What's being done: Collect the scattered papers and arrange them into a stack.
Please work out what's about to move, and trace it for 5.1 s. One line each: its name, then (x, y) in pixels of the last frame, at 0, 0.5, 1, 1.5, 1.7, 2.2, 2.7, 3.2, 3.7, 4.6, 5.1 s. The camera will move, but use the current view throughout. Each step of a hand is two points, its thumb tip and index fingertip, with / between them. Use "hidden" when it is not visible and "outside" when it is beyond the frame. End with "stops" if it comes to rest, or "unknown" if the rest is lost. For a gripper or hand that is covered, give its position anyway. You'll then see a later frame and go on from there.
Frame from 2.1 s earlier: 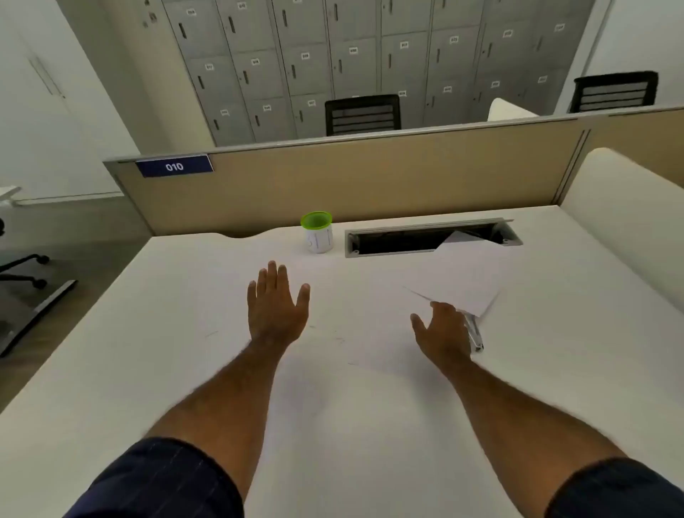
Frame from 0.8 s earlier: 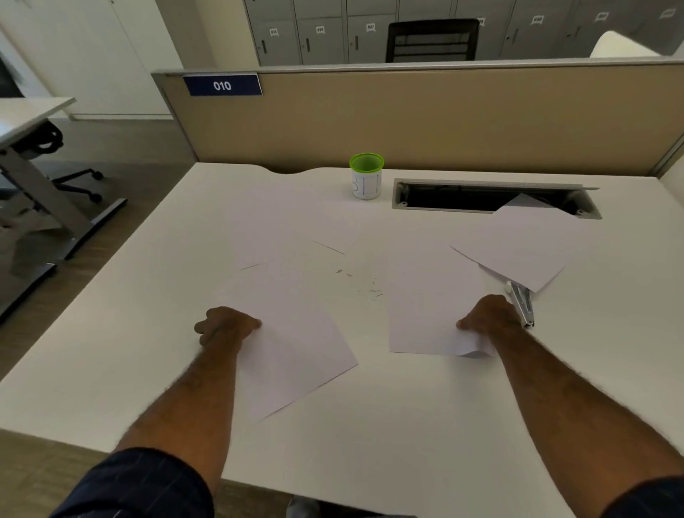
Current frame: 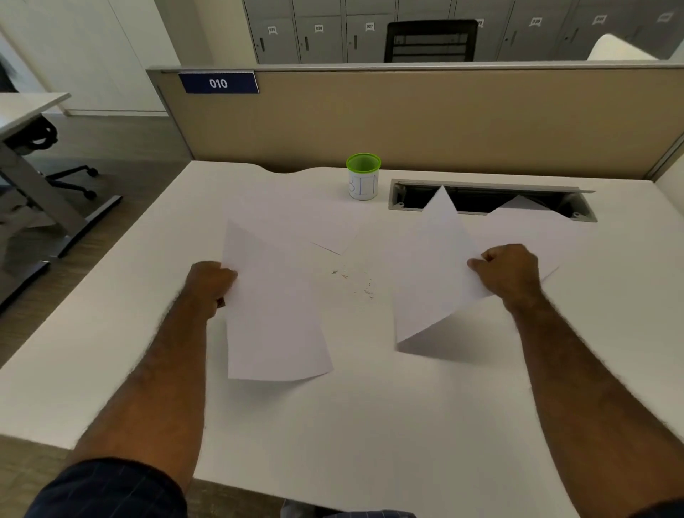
white paper sheet: (273, 308) (315, 254) (322, 316) (349, 291) (354, 298) (358, 280) (358, 288) (368, 296) (354, 310) hidden hidden
white paper sheet: (436, 267) (421, 172) (354, 248) (348, 278) (351, 278) (355, 260) (356, 269) (367, 282) hidden hidden hidden
white paper sheet: (524, 235) (524, 235) (524, 235) (524, 235) (524, 235) (524, 235) (520, 221) (423, 191) (362, 280) (388, 203) (386, 217)
left hand: (236, 275)/(234, 274) (272, 223)/(277, 220) (311, 243)/(318, 238) (305, 268)/(318, 265) (302, 255)/(308, 264) (319, 252)/(313, 242) (323, 262)/(319, 256) (331, 268)/(328, 259) (320, 269)/(328, 275) (345, 217)/(338, 202) (351, 233)/(338, 216)
right hand: (470, 260)/(481, 264) (483, 201)/(478, 201) (417, 257)/(414, 265) (397, 280)/(400, 280) (396, 284)/(399, 275) (486, 284)/(493, 268) (509, 271)/(511, 268) (436, 226)/(431, 228) (390, 334)/(386, 339) (433, 228)/(432, 209) (421, 247)/(417, 223)

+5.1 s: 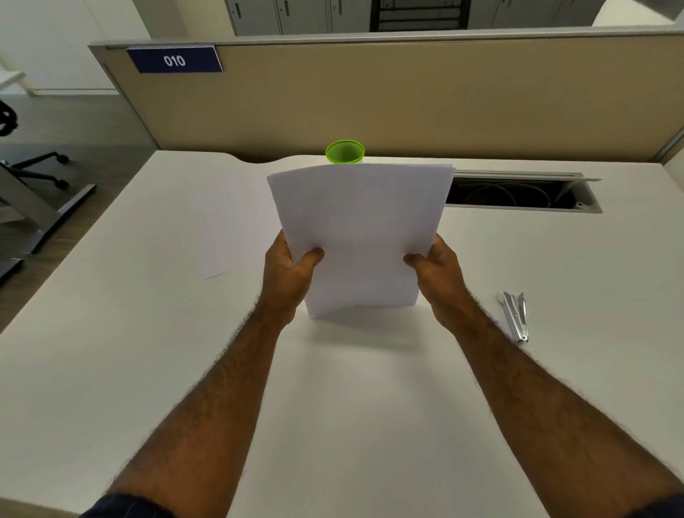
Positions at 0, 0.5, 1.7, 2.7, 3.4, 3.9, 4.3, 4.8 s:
white paper sheet: (361, 237) (362, 233) (394, 233) (405, 243) (390, 258) (421, 286) hidden hidden
white paper sheet: (237, 222) (237, 222) (237, 222) (213, 219) (271, 188) (354, 279) (348, 297) (363, 280)
left hand: (325, 247)/(311, 224) (324, 251)/(316, 236) (237, 245)/(200, 253) (174, 243)/(174, 241) (207, 238)/(208, 231) (289, 294)/(283, 285) (295, 296)/(303, 297) (306, 293)/(309, 282)
right hand: (407, 257)/(403, 230) (403, 254)/(399, 234) (424, 245)/(425, 236) (435, 254)/(437, 245) (420, 264)/(421, 251) (412, 274)/(402, 261) (403, 282)/(383, 279) (407, 283)/(399, 269)

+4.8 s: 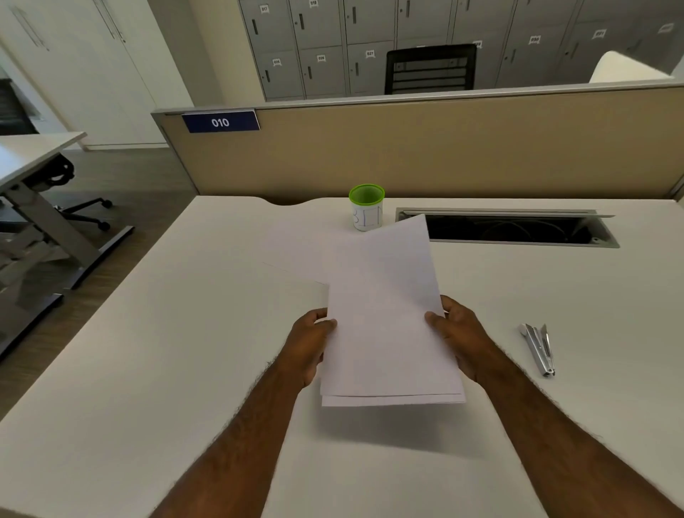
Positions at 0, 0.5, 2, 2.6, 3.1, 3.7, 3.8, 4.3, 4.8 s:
white paper sheet: (387, 312) (449, 291) (422, 302) (421, 259) (400, 276) (401, 319) (403, 304) (392, 290) (390, 286)
white paper sheet: (301, 248) (301, 248) (258, 310) (298, 244) (336, 259) hidden hidden hidden hidden
left hand: (333, 324)/(335, 314) (334, 289)/(331, 272) (256, 328)/(213, 326) (255, 254)/(259, 246) (331, 281)/(340, 275) (353, 319)/(363, 300) (352, 312)/(361, 291) (348, 295)/(340, 280) (346, 287)/(340, 262)
right hand: (429, 315)/(420, 301) (484, 306)/(480, 292) (456, 310)/(453, 296) (462, 273)/(456, 259) (452, 285)/(445, 270) (449, 317)/(437, 307) (451, 314)/(439, 294) (442, 300)/(434, 279) (437, 287)/(435, 265)

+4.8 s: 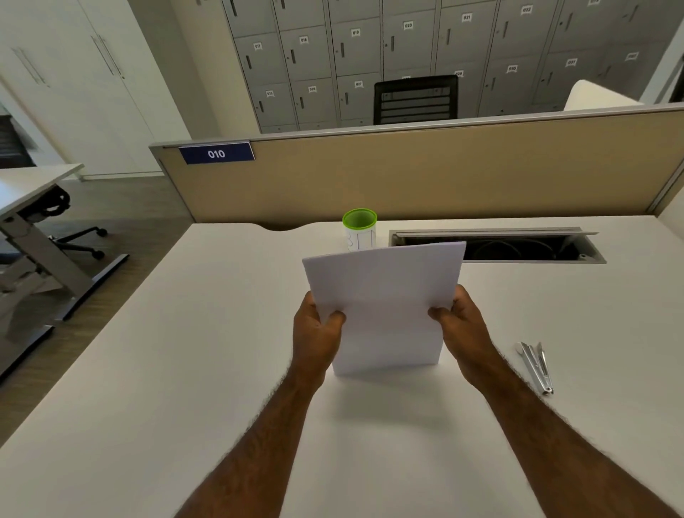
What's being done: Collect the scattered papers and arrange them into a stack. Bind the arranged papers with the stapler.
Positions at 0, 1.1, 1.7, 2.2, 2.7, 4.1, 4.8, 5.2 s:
white paper sheet: (386, 310) (387, 309) (394, 343) (393, 387) (394, 394) stops
silver stapler: (537, 367) (537, 367) (537, 367) (529, 351) (538, 328) (389, 302) (387, 303) (390, 296)
left hand: (342, 311)/(336, 287) (347, 317)/(343, 302) (354, 341)/(356, 322) (354, 381)/(342, 366) (355, 386)/(357, 370) (357, 363)/(358, 347) (357, 364)/(359, 349) (355, 369)/(357, 350)
right hand: (431, 309)/(429, 287) (426, 318)/(422, 300) (433, 323)/(430, 314) (508, 350)/(553, 348) (524, 320)/(528, 331) (377, 312)/(369, 294) (376, 308)/(370, 292) (376, 306)/(375, 281)

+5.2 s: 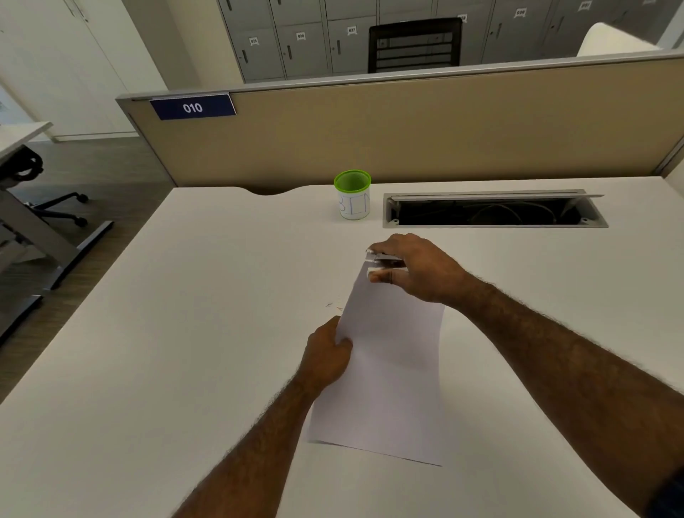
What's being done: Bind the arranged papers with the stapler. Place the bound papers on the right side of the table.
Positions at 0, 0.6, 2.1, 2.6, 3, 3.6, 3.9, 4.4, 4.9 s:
white paper sheet: (387, 361) (387, 349) (388, 313) (388, 278) (381, 315) (386, 310) (397, 274) (404, 312) (435, 251)
silver stapler: (385, 265) (504, 291) (510, 313) stops
left hand: (347, 338)/(350, 319) (346, 349)/(349, 326) (385, 267)/(371, 239) (350, 266)/(304, 246) (329, 308)/(334, 293) (331, 299)/(324, 280) (364, 289)/(349, 254) (393, 255)/(390, 247) (422, 230)/(417, 213)
right hand: (370, 274)/(369, 247) (490, 290)/(510, 289) (373, 247)/(372, 231) (431, 243)/(419, 229) (423, 278)/(409, 269) (431, 274)/(417, 267) (442, 244)/(427, 246) (389, 265)/(381, 243) (491, 272)/(519, 269)

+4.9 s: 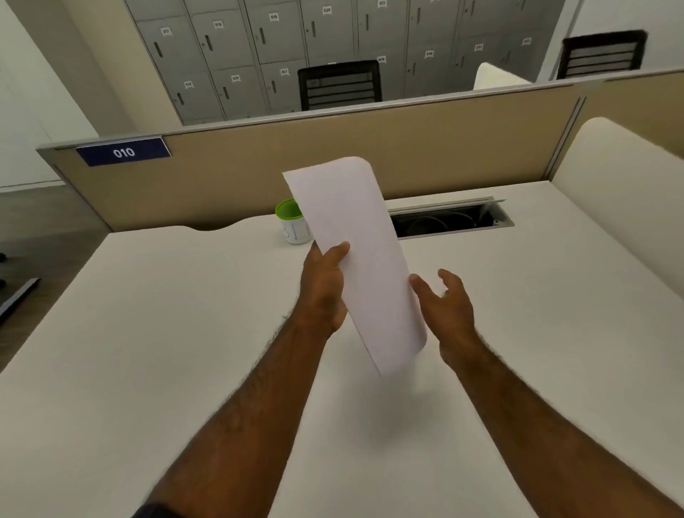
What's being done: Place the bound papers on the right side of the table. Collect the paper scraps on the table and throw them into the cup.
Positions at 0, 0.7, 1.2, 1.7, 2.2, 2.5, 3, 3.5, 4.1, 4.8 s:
white paper sheet: (361, 262) (448, 268) (564, 246) (582, 251) (570, 247) (569, 247) (561, 237) stops
left hand: (347, 244)/(342, 231) (429, 262)/(425, 256) (491, 230)/(480, 234) (467, 267)/(461, 248) (469, 270)/(462, 249) (469, 269)/(462, 248) (444, 263)/(437, 247) (350, 306)/(343, 284) (246, 362)/(220, 340) (286, 329)/(280, 303)
right hand: (412, 274)/(437, 269) (514, 295)/(522, 293) (606, 267)/(614, 260) (610, 264)/(618, 261) (609, 247)/(622, 277) (594, 246)/(627, 275) (506, 250)/(508, 251) (415, 302)/(418, 292) (355, 349)/(383, 317) (295, 359)/(299, 323)

